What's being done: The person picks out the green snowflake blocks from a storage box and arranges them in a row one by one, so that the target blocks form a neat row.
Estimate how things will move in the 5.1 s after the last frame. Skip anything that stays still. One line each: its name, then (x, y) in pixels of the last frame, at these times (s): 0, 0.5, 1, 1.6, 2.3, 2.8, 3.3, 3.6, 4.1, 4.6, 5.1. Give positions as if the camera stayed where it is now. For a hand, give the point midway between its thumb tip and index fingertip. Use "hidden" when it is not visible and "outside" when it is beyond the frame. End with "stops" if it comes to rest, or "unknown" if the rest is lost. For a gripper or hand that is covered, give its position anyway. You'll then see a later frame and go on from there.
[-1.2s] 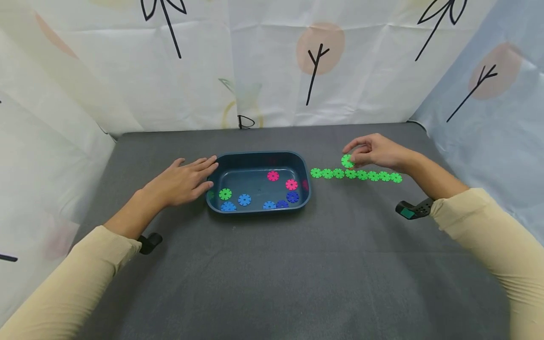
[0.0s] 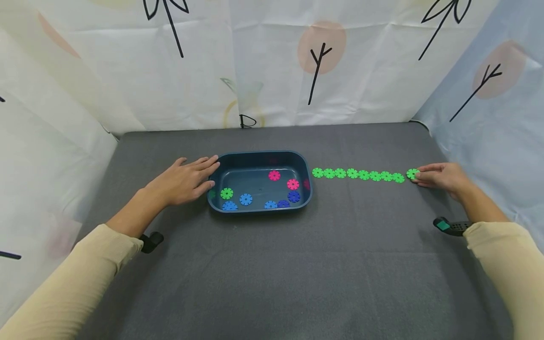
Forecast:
green snowflake block: (227, 194) (227, 194) (227, 194) (227, 194) (227, 194) (227, 194) (227, 194) (227, 194) (224, 197) (220, 206) (219, 205)
right hand: (413, 174) (414, 177) (414, 177) (414, 171) (334, 139) (273, 153) (241, 172) (232, 175) (226, 182) (220, 198) (216, 203)

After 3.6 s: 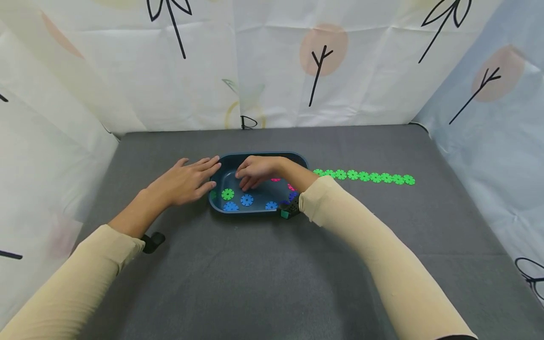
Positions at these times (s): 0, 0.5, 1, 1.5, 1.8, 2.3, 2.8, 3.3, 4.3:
green snowflake block: (228, 195) (225, 197) (221, 207) (220, 206) (220, 205) (227, 205) (258, 197) (315, 177) (412, 160)
right hand: (233, 176) (227, 182) (221, 199) (217, 204) (217, 206) (224, 204) (258, 190) (318, 173) (415, 156)

